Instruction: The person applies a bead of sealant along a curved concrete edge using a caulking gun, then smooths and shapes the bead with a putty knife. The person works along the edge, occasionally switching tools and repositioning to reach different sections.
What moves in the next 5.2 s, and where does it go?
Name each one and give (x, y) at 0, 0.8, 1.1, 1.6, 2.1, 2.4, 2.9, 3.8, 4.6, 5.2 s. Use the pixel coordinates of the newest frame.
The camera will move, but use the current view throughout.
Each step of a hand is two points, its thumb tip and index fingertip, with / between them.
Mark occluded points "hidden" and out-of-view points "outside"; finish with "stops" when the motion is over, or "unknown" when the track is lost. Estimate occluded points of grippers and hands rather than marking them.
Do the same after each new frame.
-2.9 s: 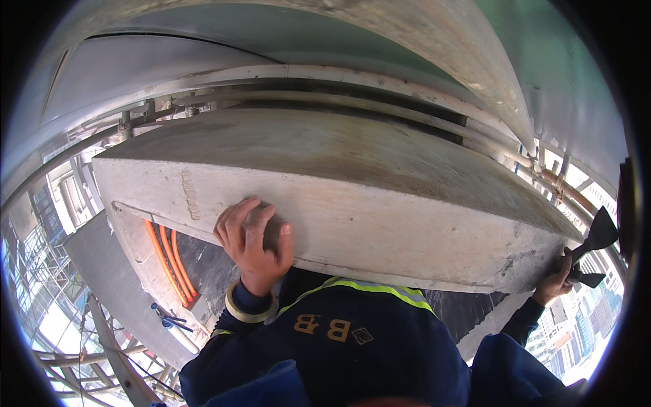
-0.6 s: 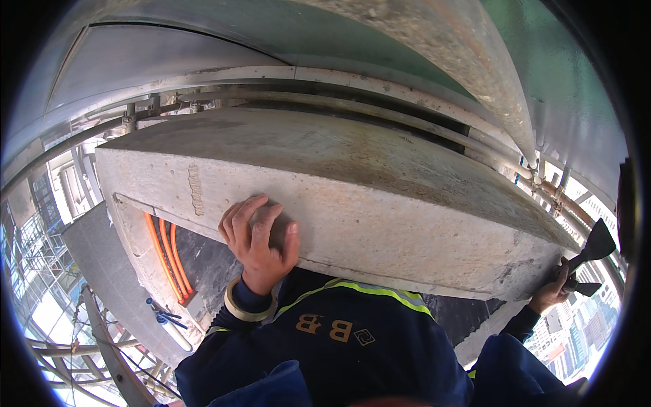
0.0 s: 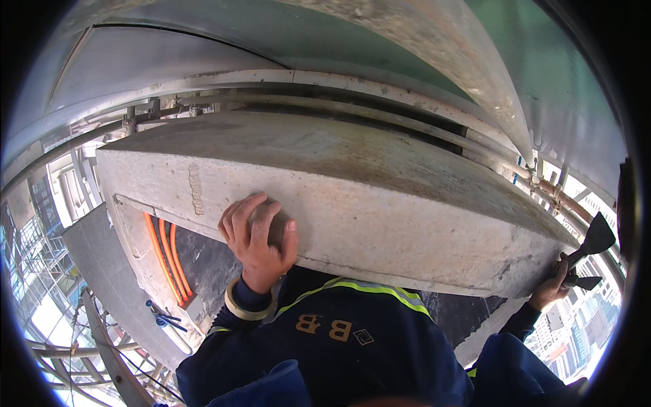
wide-blade putty knife: (590, 245) (590, 243) (589, 245) (589, 244) (592, 237) (593, 232) (536, 162) (71, 165) (219, 78) (212, 88)
narrower putty knife: (579, 282) (580, 281) (579, 281) (578, 283) (582, 275) (587, 268) (537, 259) (84, 181) (93, 139) (90, 150)
left hand: (289, 222)/(277, 207) (283, 217)/(271, 201) (279, 216)/(269, 199) (277, 216)/(267, 201) (291, 215)/(279, 199) (292, 214)/(273, 199) (309, 255)/(288, 235) (93, 200)/(91, 179) (96, 148)/(98, 147) (94, 159)/(95, 156)
right hand: (566, 264)/(565, 256) (566, 262)/(564, 255) (565, 261)/(564, 254) (564, 262)/(564, 255) (564, 258)/(562, 251) (570, 251)/(566, 244) (495, 233)/(516, 202) (102, 204)/(87, 171) (218, 81)/(220, 73) (215, 86)/(215, 81)

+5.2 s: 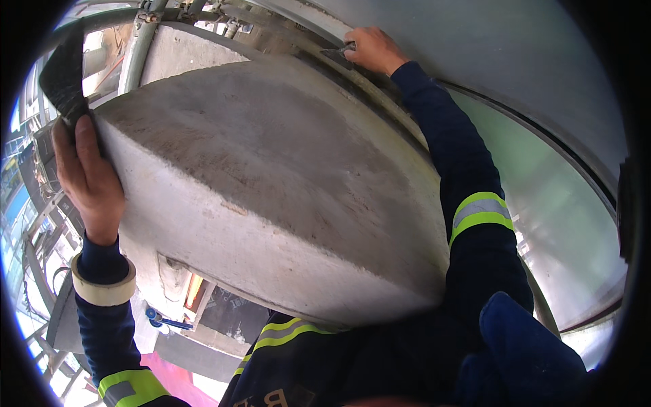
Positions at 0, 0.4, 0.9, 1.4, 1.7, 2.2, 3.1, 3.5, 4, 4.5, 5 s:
wide-blade putty knife: (340, 52) (344, 62) (369, 74) (364, 56) (369, 97) (367, 98) (363, 102) (357, 72) (340, 52) (342, 47) (355, 65)
right hand: (350, 55)/(349, 45) (345, 65)/(352, 61) (371, 88)/(373, 84) (368, 62)/(367, 51) (374, 98)/(375, 91) (373, 99)/(373, 88) (365, 102)/(368, 96) (362, 78)/(358, 69) (349, 58)/(349, 49) (349, 50)/(349, 41) (363, 72)/(361, 64)

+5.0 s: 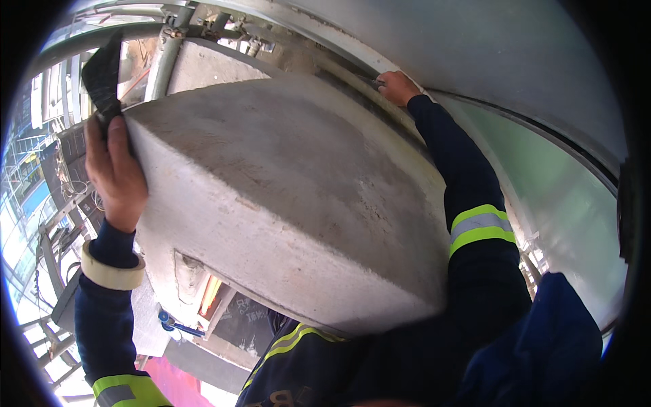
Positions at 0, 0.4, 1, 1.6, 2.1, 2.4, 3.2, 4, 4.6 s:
wide-blade putty knife: (373, 82) (342, 29) (521, 352) (501, 335) (497, 337) (499, 334) (515, 317) (472, 316) (185, 278)
narrower putty knife: (105, 94) (121, 70) (142, 39) (121, 59) (121, 57) (129, 54) (144, 45) (173, 265) hidden
left hand: (110, 122)/(115, 111) (124, 101)/(125, 94) (140, 62)/(141, 57) (121, 82)/(126, 70) (112, 78)/(127, 72) (120, 82)/(132, 73) (139, 79)/(143, 78) (197, 281)/(175, 263) (67, 342)/(62, 340)
right hand: (381, 90)/(378, 81) (361, 48)/(345, 26) (489, 365)/(510, 375) (472, 342)/(484, 346) (469, 344)/(484, 346) (471, 341)/(484, 345) (481, 330)/(493, 331) (440, 361)/(461, 322) (213, 304)/(204, 269)

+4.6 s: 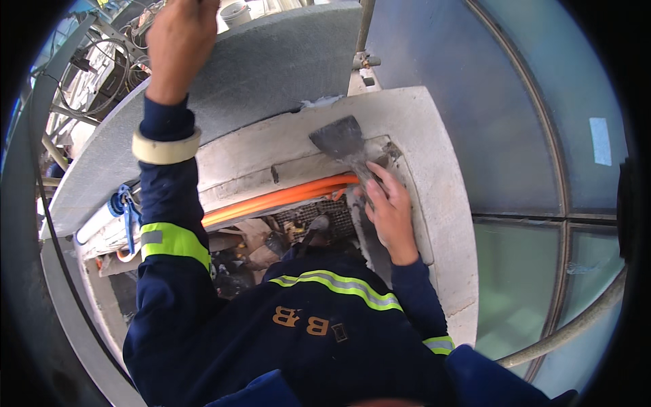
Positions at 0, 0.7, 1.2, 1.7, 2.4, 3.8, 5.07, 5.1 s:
wide-blade putty knife: (349, 154) (344, 135) (328, 141) (315, 153) (350, 131) (318, 139) (344, 132) (343, 132)
left hand: outside outside outside outside outside outside stops
right hand: (371, 179)/(369, 163) (360, 167)/(366, 150) (343, 175)/(349, 157) (346, 179)/(349, 160) (365, 163)/(371, 145) (328, 178)/(338, 156) (356, 168)/(364, 148) (355, 169)/(363, 148)

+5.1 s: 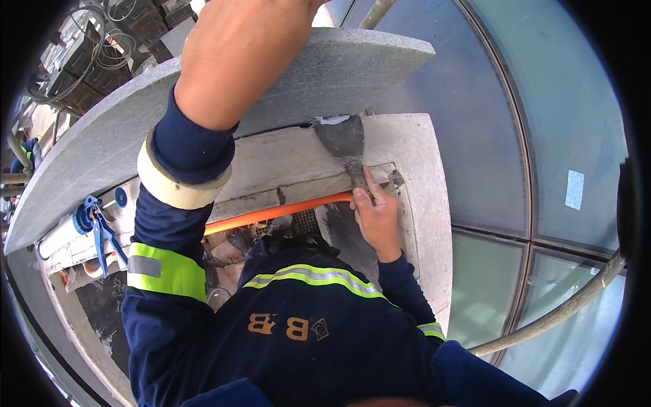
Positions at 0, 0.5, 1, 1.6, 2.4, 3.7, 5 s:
wide-blade putty knife: (347, 151) (251, 184) (370, 155) (333, 157) (400, 151) (384, 96) (451, 128)
right hand: (358, 191)/(363, 169) (279, 220)/(275, 192) (386, 188)/(387, 171) (341, 199)/(350, 173) (419, 168)/(426, 146) (361, 78)/(386, 70) (463, 112)/(481, 101)

